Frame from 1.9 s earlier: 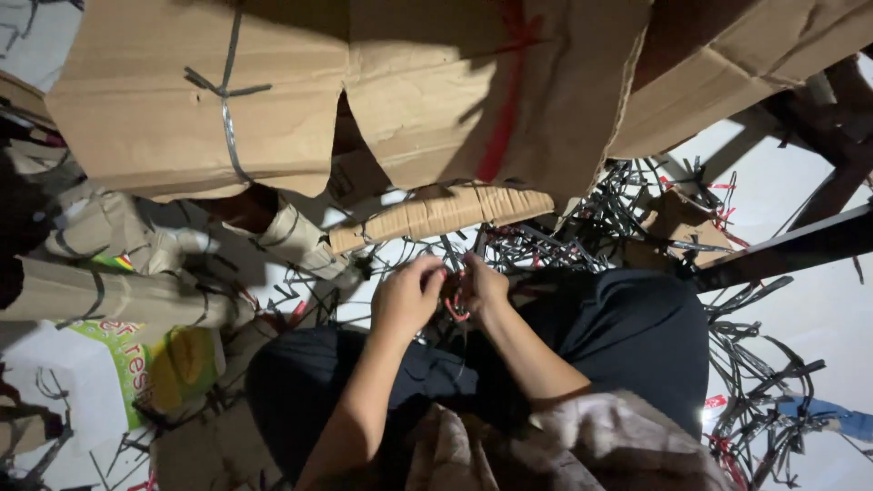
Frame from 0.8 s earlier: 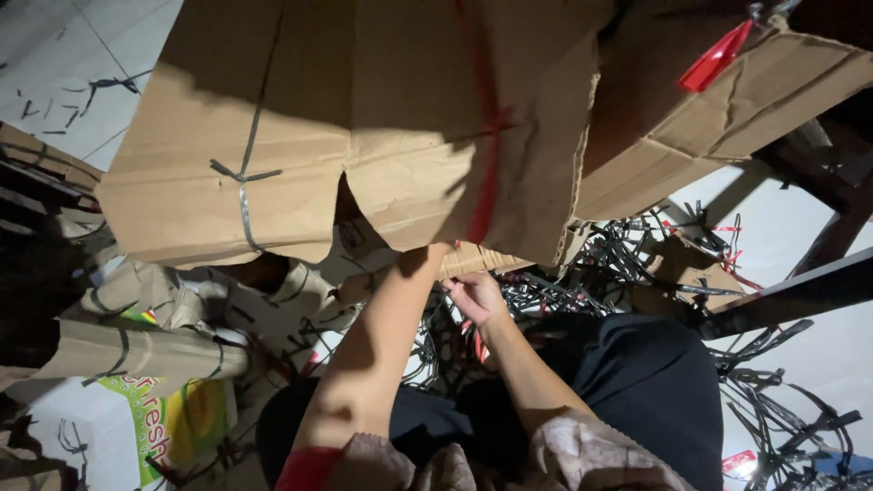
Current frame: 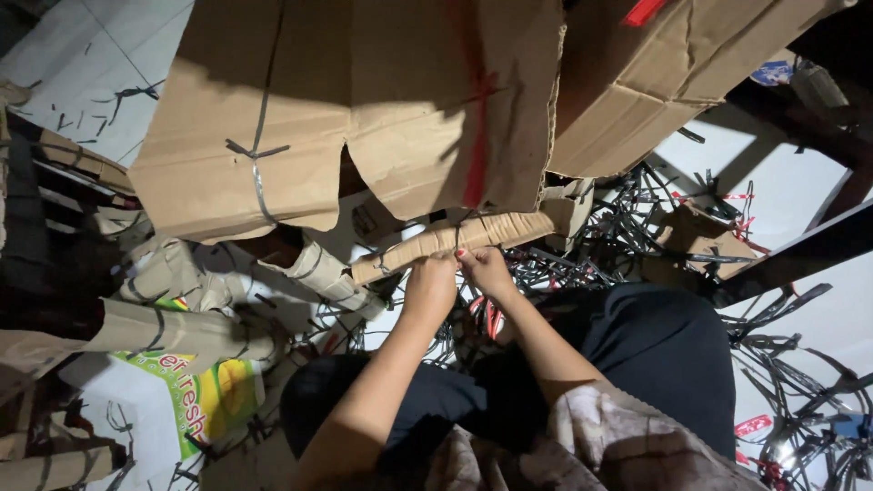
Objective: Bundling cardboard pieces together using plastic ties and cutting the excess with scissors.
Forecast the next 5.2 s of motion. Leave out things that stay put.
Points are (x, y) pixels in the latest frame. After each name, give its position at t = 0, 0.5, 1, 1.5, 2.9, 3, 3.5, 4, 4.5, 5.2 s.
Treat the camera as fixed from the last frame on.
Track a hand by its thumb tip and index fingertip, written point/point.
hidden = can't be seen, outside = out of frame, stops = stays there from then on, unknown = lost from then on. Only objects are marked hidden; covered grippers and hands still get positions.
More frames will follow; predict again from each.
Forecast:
black plastic tie: (458, 239) (453, 253) (455, 254) (450, 251) (458, 254) (460, 256) (462, 254) (464, 265) (458, 252) (461, 256)
left hand: (450, 268)/(449, 269) (451, 286)/(455, 288) (459, 279)/(461, 271) (456, 278)/(459, 280) (430, 270)/(438, 271) (416, 264)/(426, 266) (423, 262)/(431, 261) (463, 281)/(473, 267) (459, 252)/(458, 246) (459, 269)/(459, 265)
right hand: (459, 251)/(464, 273) (469, 290)/(462, 282) (473, 292)/(468, 295) (457, 279)/(453, 261) (487, 265)/(481, 262) (501, 256)/(495, 253) (491, 283)/(485, 280) (473, 279)/(475, 275) (471, 273)/(461, 270) (469, 270)/(464, 266)

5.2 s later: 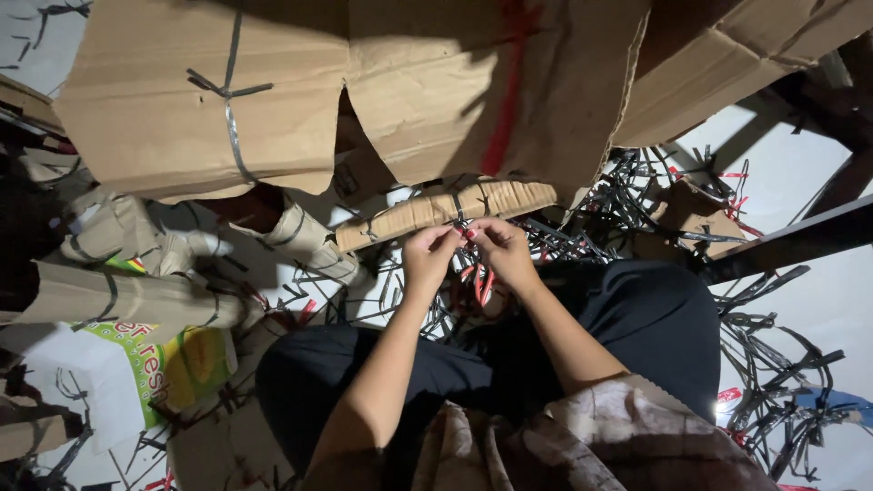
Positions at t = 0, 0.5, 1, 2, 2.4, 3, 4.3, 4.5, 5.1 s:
red-handled scissors: (479, 278) (479, 278) (479, 278) (501, 280) (465, 305) (468, 262) hidden hidden hidden
black plastic tie: (461, 220) (461, 218) (463, 221) (459, 220) (456, 217) (452, 215) (447, 203) stops
black plastic tie: hidden hidden hidden hidden hidden hidden (470, 281) (486, 265) (493, 223)
left hand: (459, 233)/(458, 229) (456, 232)/(452, 231) (430, 226)/(434, 227) (444, 244)/(455, 255) (443, 251)/(452, 257) (421, 269)/(434, 281) (470, 313)/(472, 307) (474, 299)/(476, 289) (515, 191)/(504, 195)
right hand: (469, 234)/(464, 229) (469, 234)/(470, 232) (499, 235)/(500, 236) (502, 295)/(512, 306) (482, 307)/(494, 321) (490, 248)/(529, 271) (467, 251)/(465, 256) (495, 239)/(494, 248) (500, 208)/(495, 207)

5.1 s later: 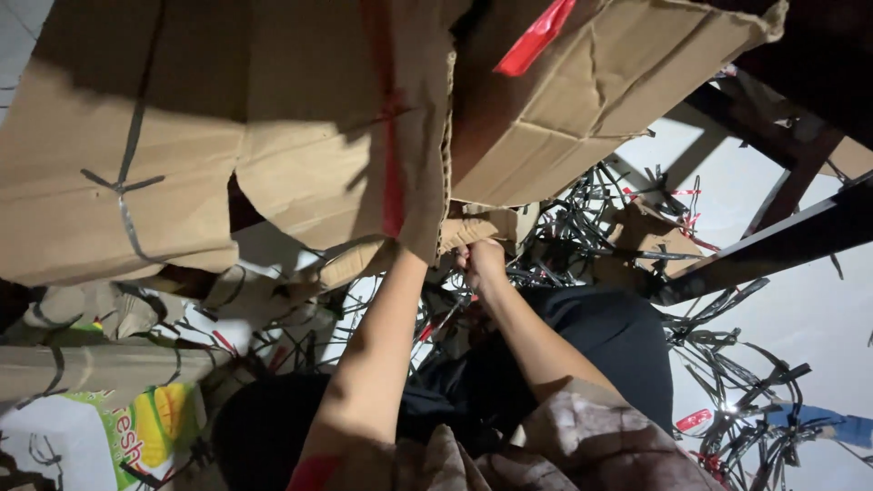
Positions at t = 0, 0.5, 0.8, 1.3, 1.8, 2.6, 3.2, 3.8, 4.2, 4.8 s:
black plastic tie: (460, 250) (461, 232) (476, 236) (488, 239) (483, 235) (473, 236) (471, 229) (471, 227) (488, 219) (472, 242)
left hand: (476, 220)/(465, 224) (460, 215)/(454, 209) (472, 232)/(481, 231) (482, 232)/(491, 237) (479, 231)/(478, 227) (472, 249)/(468, 240) (436, 224)/(429, 221) (444, 206)/(454, 212) (462, 192)/(463, 197) (472, 252)/(466, 253)
right hand: (469, 231)/(463, 230) (467, 225)/(462, 230) (482, 242)/(478, 246) (498, 241)/(493, 240) (478, 250)/(491, 243) (477, 249)/(473, 252) (500, 235)/(504, 231) (493, 241)/(494, 241) (504, 253)/(506, 242) (478, 246)/(487, 243)

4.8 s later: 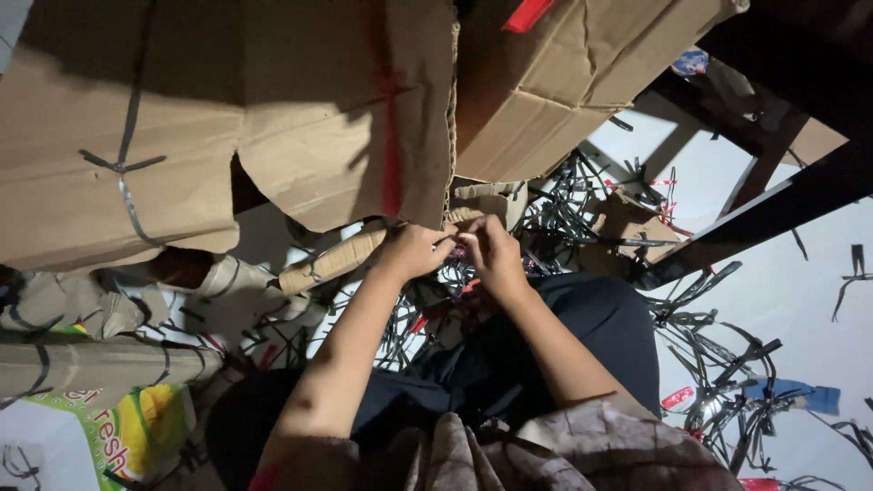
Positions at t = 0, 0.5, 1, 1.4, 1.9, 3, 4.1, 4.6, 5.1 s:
red-handled scissors: hidden hidden hidden hidden hidden (481, 267) (502, 263) (505, 263) (495, 270)
black plastic tie: (456, 233) (448, 224) (451, 229) (453, 233) (457, 229) (436, 235) (443, 248) stops
left hand: (456, 244)/(450, 245) (457, 212)/(440, 216) (452, 236)/(432, 250) (449, 230)/(433, 243) (429, 237)/(422, 243) (440, 259)/(445, 251) (425, 278)/(441, 279) (432, 275)/(448, 281) (425, 286)/(436, 294)
right hand: (461, 236)/(470, 232) (456, 239)/(451, 227) (458, 235)/(453, 234) (462, 233)/(462, 229) (486, 237)/(489, 239) (476, 281)/(476, 266) (496, 270)/(505, 280) (501, 272)/(506, 292) (485, 280)/(490, 291)

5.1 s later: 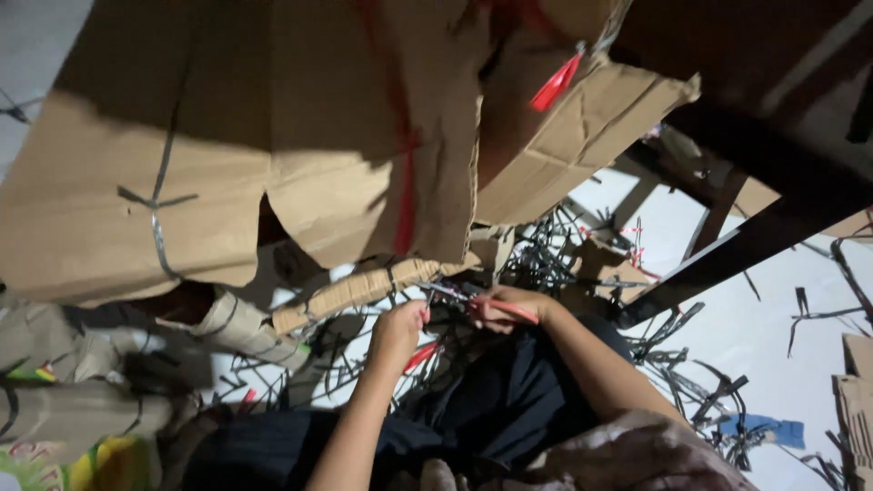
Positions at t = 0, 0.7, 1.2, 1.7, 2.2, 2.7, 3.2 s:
cardboard-wrapped chair: (334, 180) (334, 180) (360, 149) (317, 87) (275, 172) stops
black plastic tie: (432, 284) (447, 250) (447, 250) hidden hidden hidden hidden
left hand: (417, 318)/(428, 325) (328, 350)/(288, 333) (293, 307)/(261, 307) (246, 255)/(208, 242) (363, 308)/(335, 270) (375, 342)/(376, 336) (385, 353)/(392, 352)
right hand: (477, 312)/(479, 324) (488, 269)/(498, 268) (488, 232)/(515, 191) (432, 255)/(458, 212) (457, 335)/(460, 327) (452, 339)/(461, 335) (474, 291)/(477, 267)

